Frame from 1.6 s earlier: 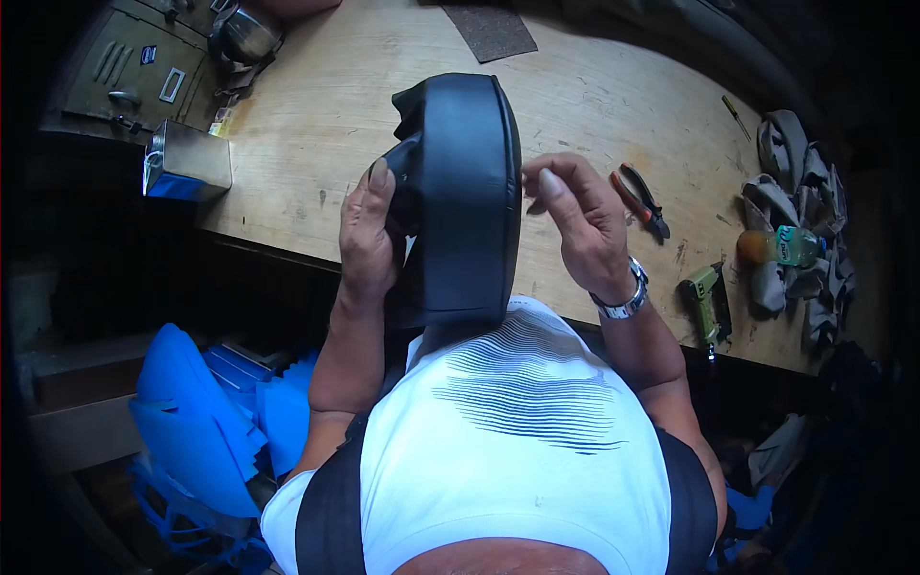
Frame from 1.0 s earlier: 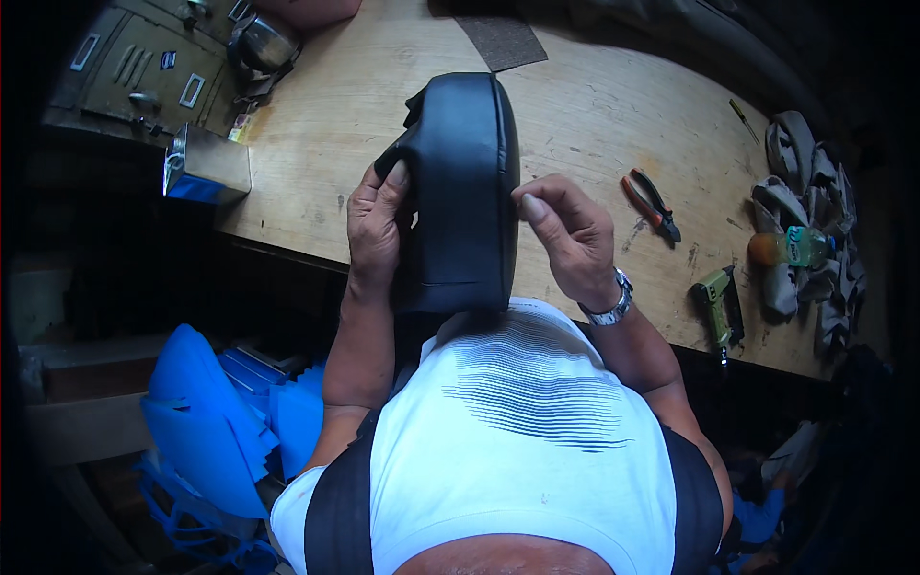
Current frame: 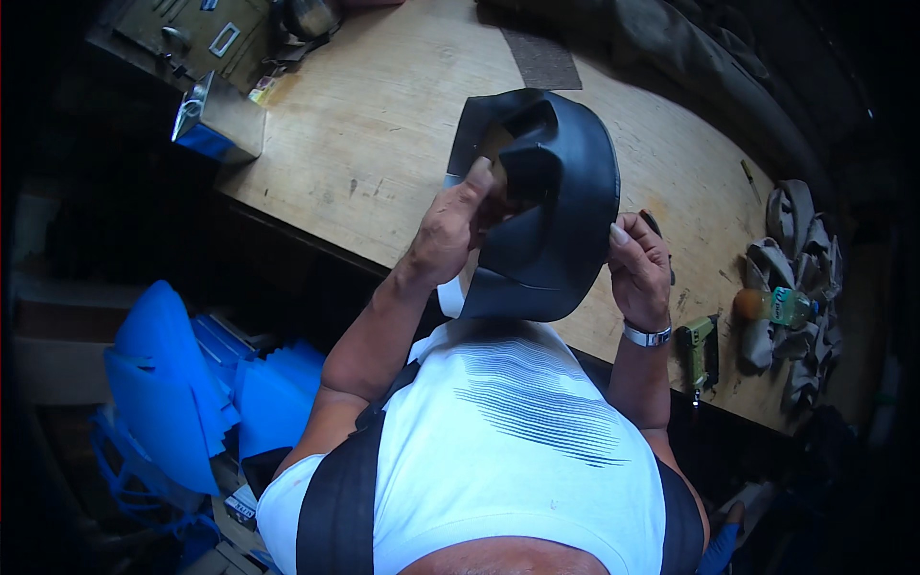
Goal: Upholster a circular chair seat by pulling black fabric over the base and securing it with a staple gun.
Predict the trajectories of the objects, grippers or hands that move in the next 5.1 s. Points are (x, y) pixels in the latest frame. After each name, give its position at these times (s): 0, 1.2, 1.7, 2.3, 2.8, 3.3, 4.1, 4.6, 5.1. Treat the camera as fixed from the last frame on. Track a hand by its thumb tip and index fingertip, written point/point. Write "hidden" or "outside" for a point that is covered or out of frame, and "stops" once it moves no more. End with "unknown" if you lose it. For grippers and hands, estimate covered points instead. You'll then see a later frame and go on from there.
round wooden seat with black vinyl cover: (535, 204) (461, 171) (464, 175) (459, 169) (455, 168) (459, 169) (456, 173) (454, 175) (447, 170)
yellow-handled screwdriver: (750, 178) (750, 178) (750, 178) (750, 178) (750, 178) (750, 178) (750, 178) (702, 178) (601, 184)
left hand: (495, 179)/(514, 197) (491, 238)/(472, 230) (495, 214)/(479, 215) (503, 226)/(471, 221) (464, 249)/(453, 242) (477, 185)/(477, 167) (480, 156)/(480, 135) (478, 157)/(478, 136) (475, 132)/(459, 114)
right hand: (617, 231)/(607, 232) (630, 247)/(634, 242) (604, 253)/(603, 252) (571, 246)/(565, 244) (493, 235)/(494, 229) (505, 226)/(509, 213) (746, 181)/(746, 186) (732, 176)/(738, 180) (595, 202)/(586, 198)

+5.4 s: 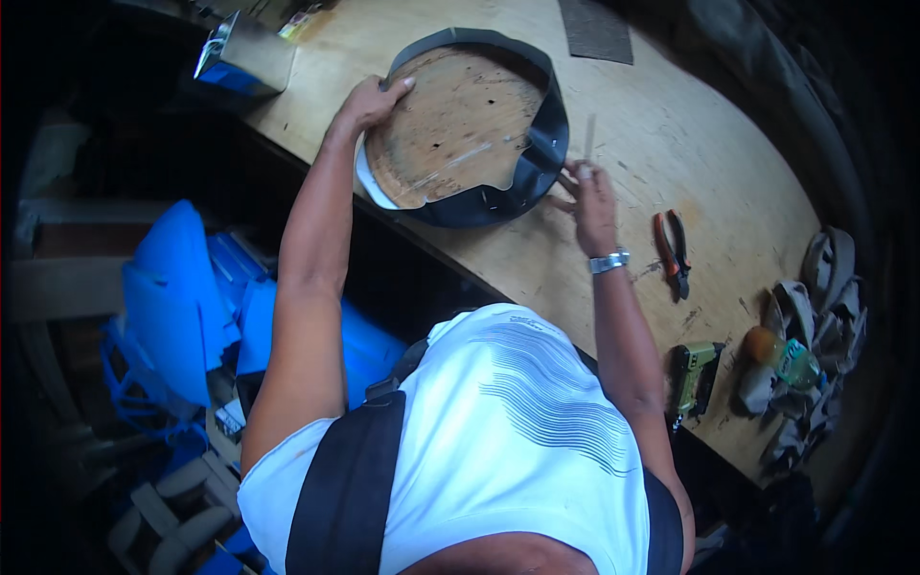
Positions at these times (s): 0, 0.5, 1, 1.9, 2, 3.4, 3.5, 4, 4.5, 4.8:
orange and black cutting pliers: (673, 256) (673, 256) (673, 256) (673, 256) (673, 256) (652, 271) (646, 287) (629, 378) (604, 340) (614, 342)
yellow-handled screwdriver: (588, 158) (552, 215) (539, 211) (532, 212) (533, 212) (570, 251) (557, 242) (556, 228) stops
left hand: (414, 81)/(384, 87) (475, 56)/(436, 39) (487, 56)/(450, 38) (486, 64)/(452, 44) (485, 66)/(449, 44) (589, 294)/(584, 273) (588, 294)/(568, 268) (588, 277)/(588, 258) (582, 246)/(580, 240) (571, 242)/(574, 241)
right hand: (583, 168)/(573, 162) (559, 250)/(559, 225) (550, 248)/(549, 223) (548, 262)/(540, 222) (550, 261)/(541, 222) (639, 298)/(664, 285) (635, 317)/(666, 310) (615, 406)/(621, 357) (603, 317)/(658, 331) (583, 319)/(619, 314)

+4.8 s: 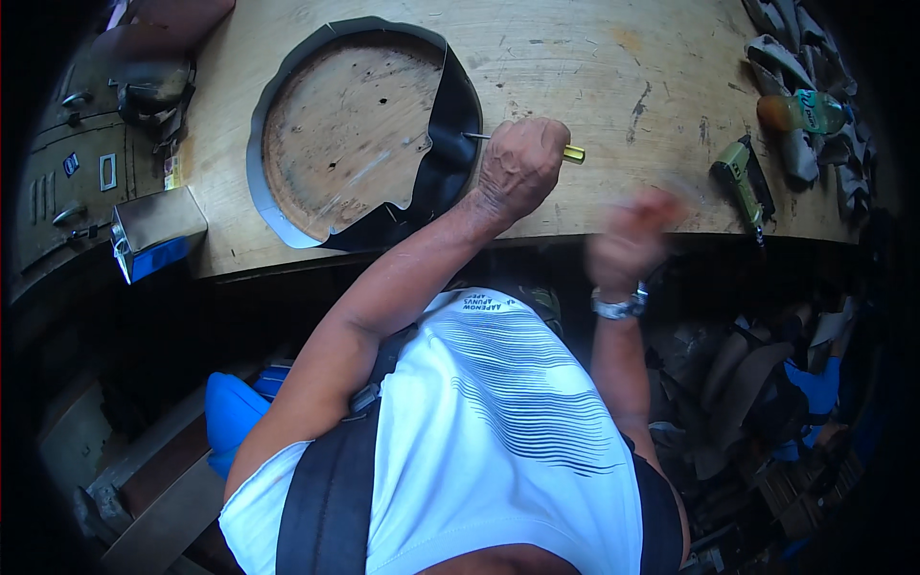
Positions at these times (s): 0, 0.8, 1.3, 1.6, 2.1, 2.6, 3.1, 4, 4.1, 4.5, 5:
orange and black cutting pliers: (661, 207) (616, 201) (605, 228) (694, 257) (674, 332) (602, 218) (624, 217) (671, 231) (691, 245) (556, 226) (613, 216)
yellow-handled screwdriver: (529, 145) (521, 218) (506, 201) (508, 192) (499, 193) (476, 193) (484, 187) (485, 182) (485, 182) (483, 180) (461, 177)
left hand: (551, 146)/(553, 143) (578, 249)/(545, 233) (566, 223)/(529, 217) (554, 207)/(524, 204) (530, 206)/(522, 201) (520, 241)/(494, 211) (547, 206)/(506, 202) (544, 195)/(509, 192) (543, 193)/(510, 190) (514, 188)/(509, 186) (520, 225)/(489, 196)
right hand: (619, 207)/(645, 177) (589, 232)/(616, 205) (574, 260)/(599, 238) (636, 279)/(667, 249) (606, 292)/(647, 255) (562, 243)/(590, 224) (580, 242)/(610, 218) (617, 255)/(654, 228) (640, 258)/(674, 230) (528, 248)/(576, 211) (567, 239)/(593, 225)

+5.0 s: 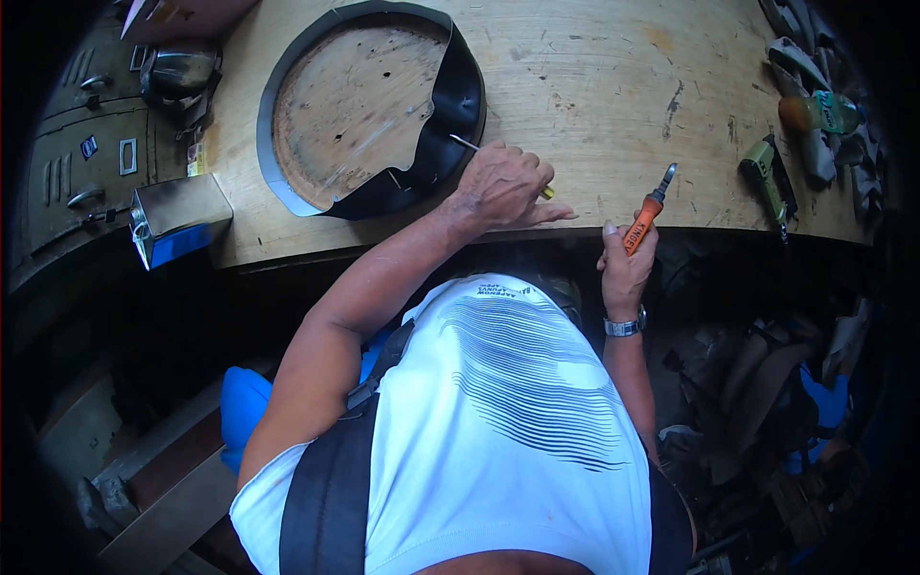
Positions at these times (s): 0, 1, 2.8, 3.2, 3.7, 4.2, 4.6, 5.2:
round wooden seat with black vinyl cover: (371, 111) (371, 111) (371, 111) (371, 111) (371, 111) (354, 97) stops
orange and black cutting pliers: (650, 210) (651, 193) (794, 94) (772, 101) (710, 92) (654, 91) stops
yellow-handled screwdriver: (503, 165) (481, 148) (536, 67) (529, 85) (521, 76) (513, 85) (548, 96) (569, 163)
left hand: (562, 215)/(531, 185) (549, 142)/(512, 145) (577, 54)/(552, 64) (558, 81)/(550, 78) (570, 84)/(549, 60) (359, 71)/(325, 61) (336, 62)/(327, 65) (432, 67)/(416, 68)
right hand: (606, 231)/(629, 219) (621, 222)/(641, 195) (771, 89)/(768, 80) (667, 76)/(669, 60) (603, 80)/(631, 39) (520, 95)/(539, 92) (553, 100)/(564, 105) (634, 106)/(656, 99)

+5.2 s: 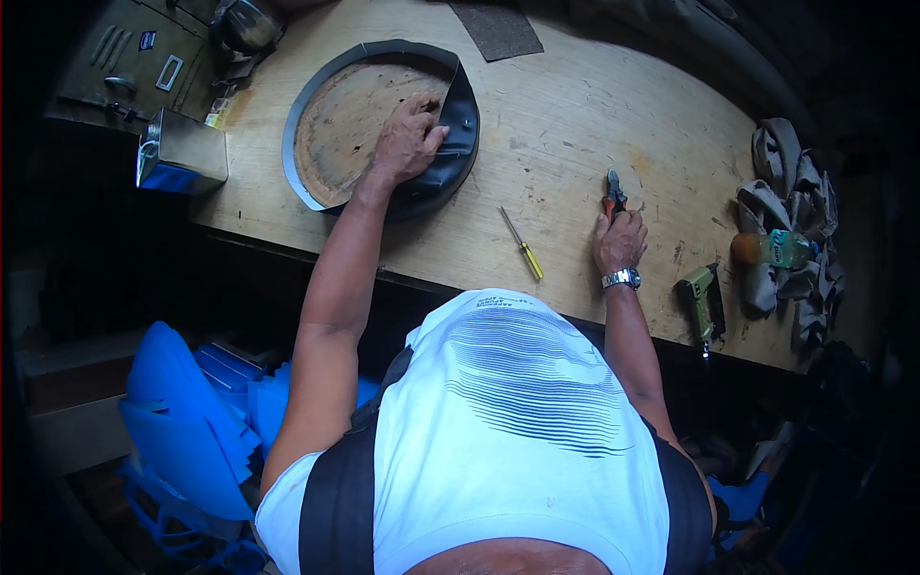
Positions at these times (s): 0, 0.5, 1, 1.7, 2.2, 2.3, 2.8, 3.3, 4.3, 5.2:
round wooden seat with black vinyl cover: (381, 129) (383, 131) (383, 131) (385, 131) (385, 132) (386, 132) (383, 131) (389, 117) (405, 115) (405, 115)
orange and black cutting pliers: (614, 204) (513, 149) (502, 142) (545, 148) (499, 175) (497, 177) (559, 178) (636, 237) (592, 243) (589, 251)
left hand: (445, 130)/(432, 125) (398, 101)/(407, 103) (405, 104)/(413, 105) (401, 104)/(409, 108) (401, 106)/(408, 106) (402, 106)/(409, 106) (400, 101)/(413, 111) (424, 136)/(418, 140) (542, 165)/(535, 141) (525, 269)/(530, 256)
right hand: (597, 215)/(619, 213) (537, 176)/(526, 152) (525, 163)/(520, 147) (560, 176)/(558, 157) (527, 203)/(526, 188) (517, 207)/(522, 194) (549, 191)/(543, 198) (625, 253)/(641, 246) (589, 262)/(594, 255) (610, 266)/(620, 256)

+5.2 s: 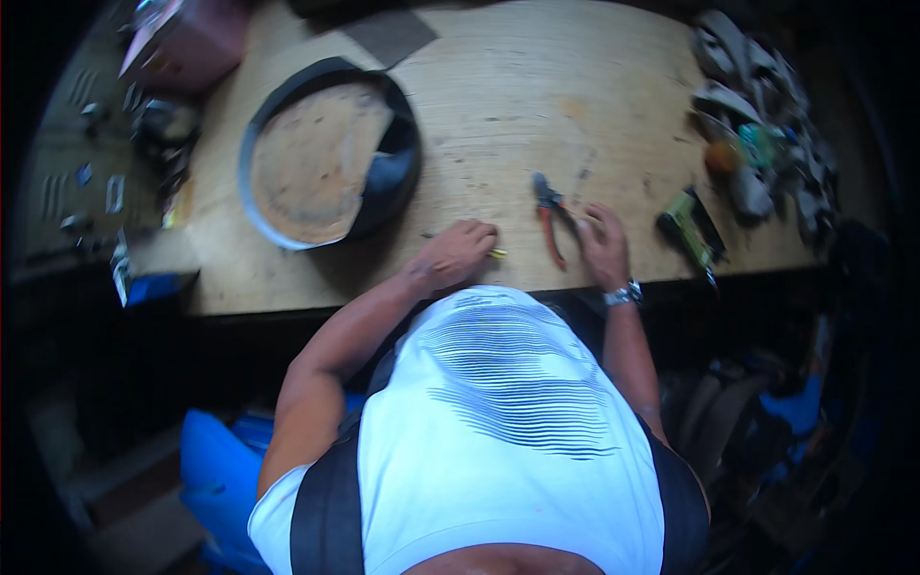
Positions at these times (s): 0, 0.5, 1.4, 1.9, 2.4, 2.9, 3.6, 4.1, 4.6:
orange and black cutting pliers: (553, 217) (552, 204) (580, 190) (617, 164) (569, 158) (563, 161) (545, 173) stops
yellow-handled screwdriver: (471, 247) (459, 156) (454, 154) (454, 146) (453, 152) (443, 154) (443, 150) (445, 148) (448, 158)
left hand: (491, 258)/(493, 244) (519, 168)/(493, 162) (514, 153)/(486, 151) (496, 135)/(471, 136) (474, 142)/(469, 138) (469, 153)/(465, 149) (337, 126)/(313, 110) (332, 121)/(312, 106) (328, 121)/(314, 107)
right hand: (579, 225)/(586, 211) (545, 229)/(573, 201) (577, 205)/(571, 199) (597, 199)/(614, 165) (542, 171)/(561, 149) (536, 191)/(560, 180) (442, 144)/(469, 157) (445, 135)/(466, 148) (454, 153)/(464, 161)

